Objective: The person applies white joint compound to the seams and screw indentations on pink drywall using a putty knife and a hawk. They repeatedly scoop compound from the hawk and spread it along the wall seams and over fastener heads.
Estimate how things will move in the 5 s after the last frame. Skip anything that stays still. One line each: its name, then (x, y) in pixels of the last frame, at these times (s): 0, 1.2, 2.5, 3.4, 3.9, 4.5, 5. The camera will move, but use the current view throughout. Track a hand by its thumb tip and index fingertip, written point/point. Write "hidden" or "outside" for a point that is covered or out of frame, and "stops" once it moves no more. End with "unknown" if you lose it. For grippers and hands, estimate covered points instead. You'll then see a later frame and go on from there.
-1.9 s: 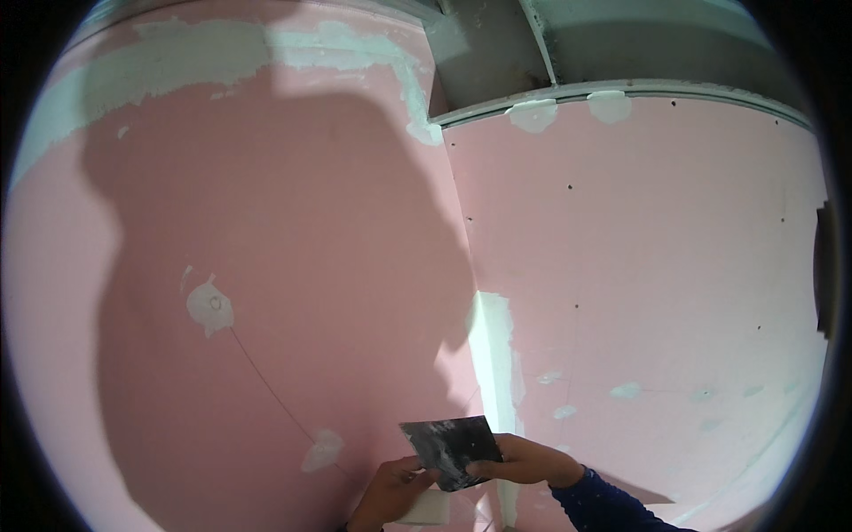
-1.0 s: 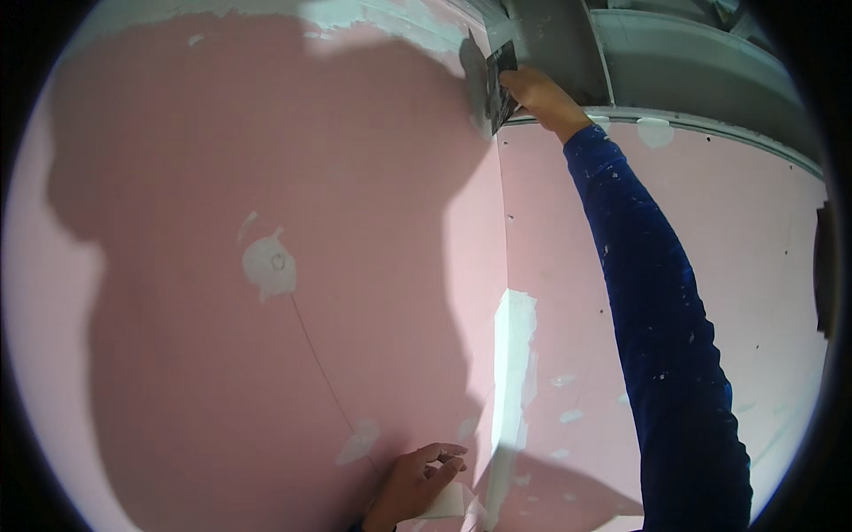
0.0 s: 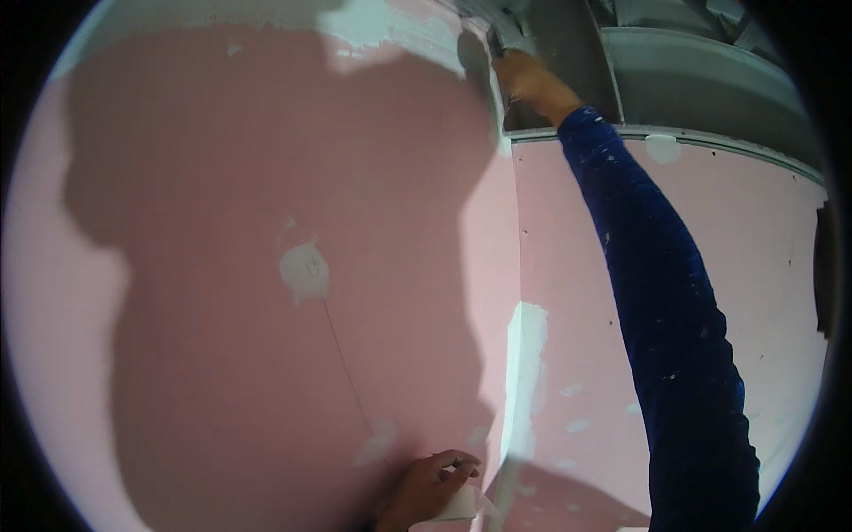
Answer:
dark rectangular scraper blade: (499, 56) outside hidden outside outside outside outside
roll of white joint tape: (458, 503) (413, 527) outside stops
left hand: (468, 469)/(474, 459) (443, 495)/(441, 501) outside outside outside outside outside
right hand: (488, 70)/(489, 73) outside unknown

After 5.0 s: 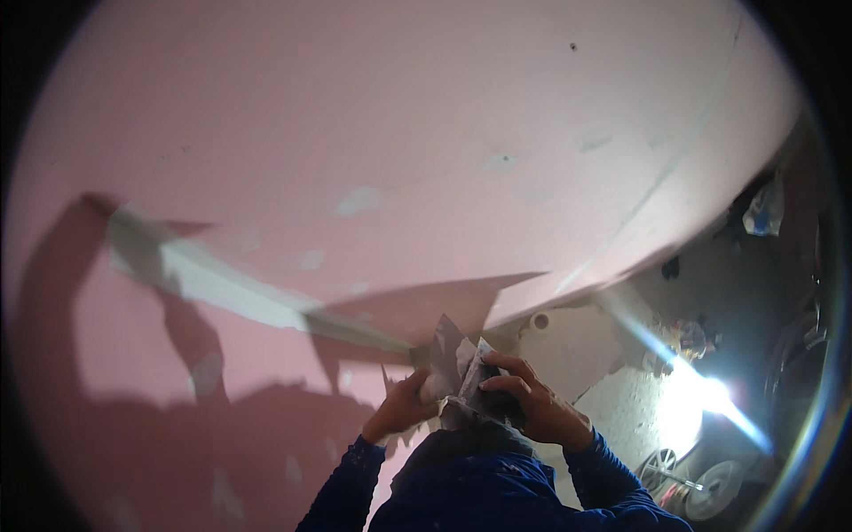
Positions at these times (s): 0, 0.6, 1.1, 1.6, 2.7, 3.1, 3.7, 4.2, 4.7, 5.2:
dark rectangular scraper blade: (490, 382) (477, 335) (453, 332) (376, 343) hidden hidden hidden hidden hidden hidden
wide putty knife with wooden handle: (446, 364) (385, 360) (351, 367) (309, 380) (189, 460) (194, 447) (199, 445) (196, 444) (184, 457) (204, 439)
left hand: (438, 408)/(434, 375) (396, 402)/(384, 374) (374, 412)/(355, 381) (341, 434)/(324, 398) (234, 492)/(223, 463) (243, 482)/(230, 458) (244, 484)/(238, 458) (240, 480)/(232, 455) (234, 491)/(223, 460) (247, 483)/(239, 457)
right hand: (495, 410)/(485, 384) (467, 358)/(447, 342) (469, 346)/(435, 324) (421, 381)/(361, 392) unknown

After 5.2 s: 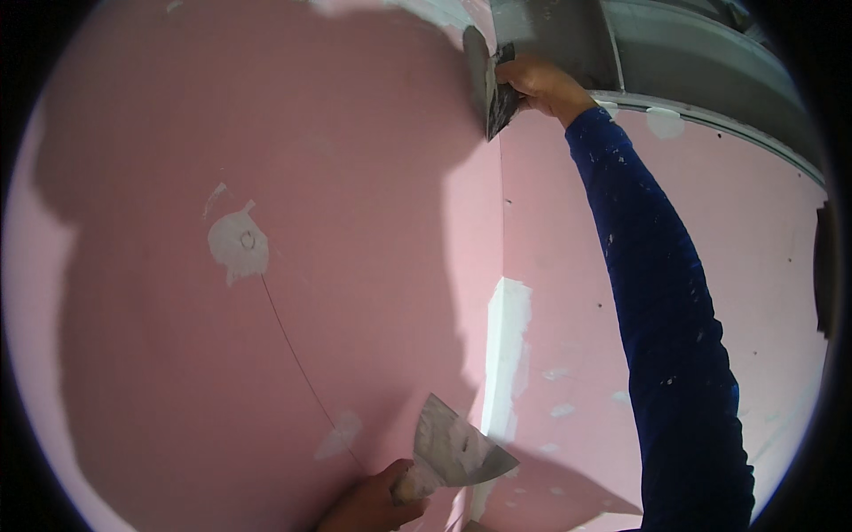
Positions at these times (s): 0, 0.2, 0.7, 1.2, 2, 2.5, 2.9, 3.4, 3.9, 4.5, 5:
dark rectangular scraper blade: (502, 92) (492, 87) (507, 85) (497, 54) (492, 16) (471, 30) (509, 33) (504, 10) (458, 27) (525, 47) (479, 28)
left hand: (416, 497)/(417, 478) (420, 494)/(422, 474) (416, 494)/(414, 475) (416, 499)/(416, 481) (428, 498)/(428, 472) (427, 496)/(426, 473) (422, 496)/(420, 475) (422, 494)/(421, 473) (427, 501)/(425, 475) (422, 499)/(418, 473) (435, 501)/(433, 478)
right hand: (491, 72)/(492, 78) (476, 68)/(477, 71) (497, 64)/(493, 66) (487, 27)/(478, 23) outside (451, 5)/(458, 12) (493, 2)/(490, 10) outside (470, 44)/(460, 14) (514, 27)/(510, 31) outside/(461, 5)

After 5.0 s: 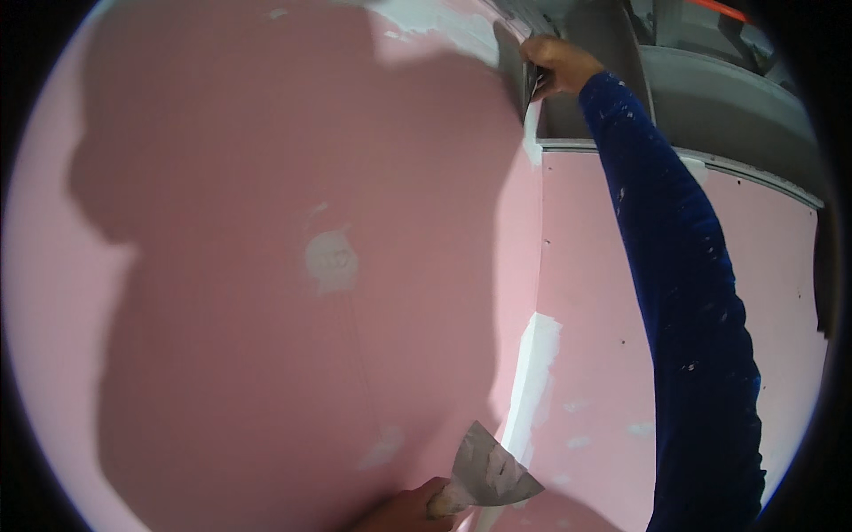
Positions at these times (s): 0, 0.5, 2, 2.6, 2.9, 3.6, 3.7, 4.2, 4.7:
dark rectangular scraper blade: (531, 77) (554, 62) (503, 102) (550, 448) (548, 459) (519, 30) (508, 35) (505, 96) (540, 75)
right hand: (516, 48)/(516, 53) (541, 43)/(537, 44) (521, 120)/(504, 85) (568, 482)/(532, 489) (572, 481)/(541, 492) (533, 48)/(514, 24) (525, 51)/(506, 25) (521, 123)/(514, 90) (523, 54)/(526, 59)

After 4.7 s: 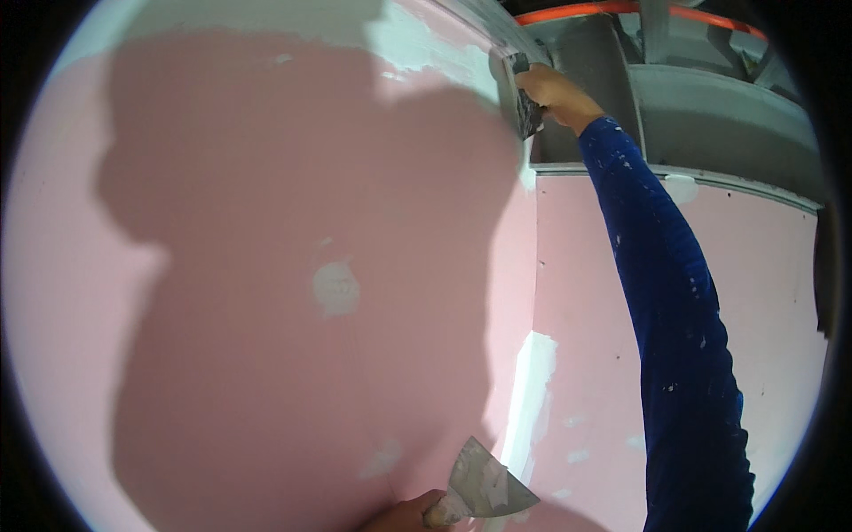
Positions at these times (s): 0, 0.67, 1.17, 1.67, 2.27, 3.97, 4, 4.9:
dark rectangular scraper blade: (527, 96) (495, 38) (463, 106) (536, 104) (437, 55) (504, 64) (502, 69) (528, 101)
left hand: (447, 523)/(450, 508) (448, 528)/(452, 508) (448, 525)/(451, 499) (430, 496)/(459, 498) (452, 524)/(448, 505) (444, 527)/(450, 503) stops
right hand: (510, 76)/(513, 79) (488, 48)/(490, 37) (494, 136)/(482, 104) (526, 88)/(531, 95) (416, 28)/(431, 25) (496, 63)/(490, 56) (500, 75)/(490, 60) (509, 84)/(511, 93)

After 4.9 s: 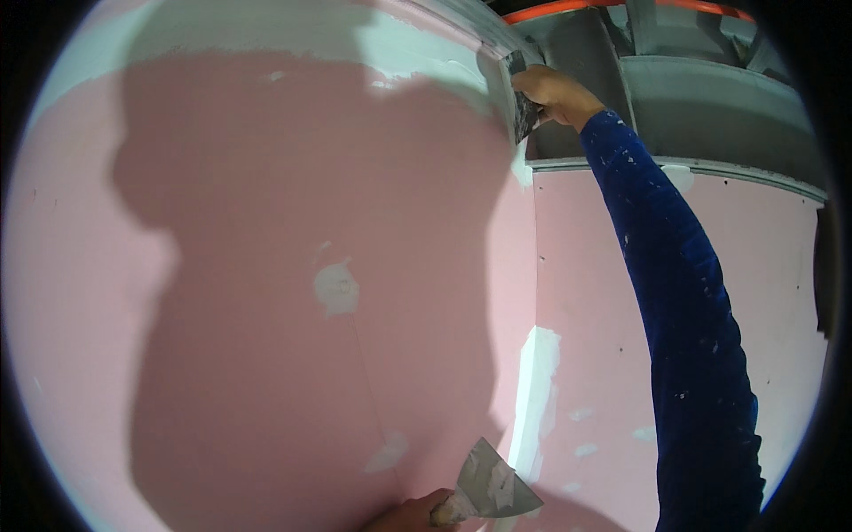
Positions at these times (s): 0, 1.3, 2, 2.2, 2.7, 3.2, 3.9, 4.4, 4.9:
dark rectangular scraper blade: (524, 97) (547, 495) (562, 514) (591, 496) (596, 499) (611, 470) (654, 420) (589, 181) (578, 201)
wide putty knife with wooden handle: (487, 488) (493, 494) (486, 506) (486, 484) (538, 483) (551, 467) (535, 443) (545, 446) (546, 452)
left hand: (454, 525)/(461, 503) (488, 526)/(477, 503) (473, 530)/(465, 507) (471, 521)/(462, 498) (513, 521)/(507, 491) (533, 503)/(529, 473) (510, 479)/(504, 456) (515, 479)/(519, 464) (511, 480)/(517, 469)
right hand: (506, 80)/(507, 90) (545, 511)/(528, 488) (566, 516)/(561, 502) (599, 490)/(589, 492) (596, 503)/(591, 490) (620, 496)/(585, 485) (669, 396)/(656, 389) (604, 192)/(593, 180) (594, 209)/(579, 197)

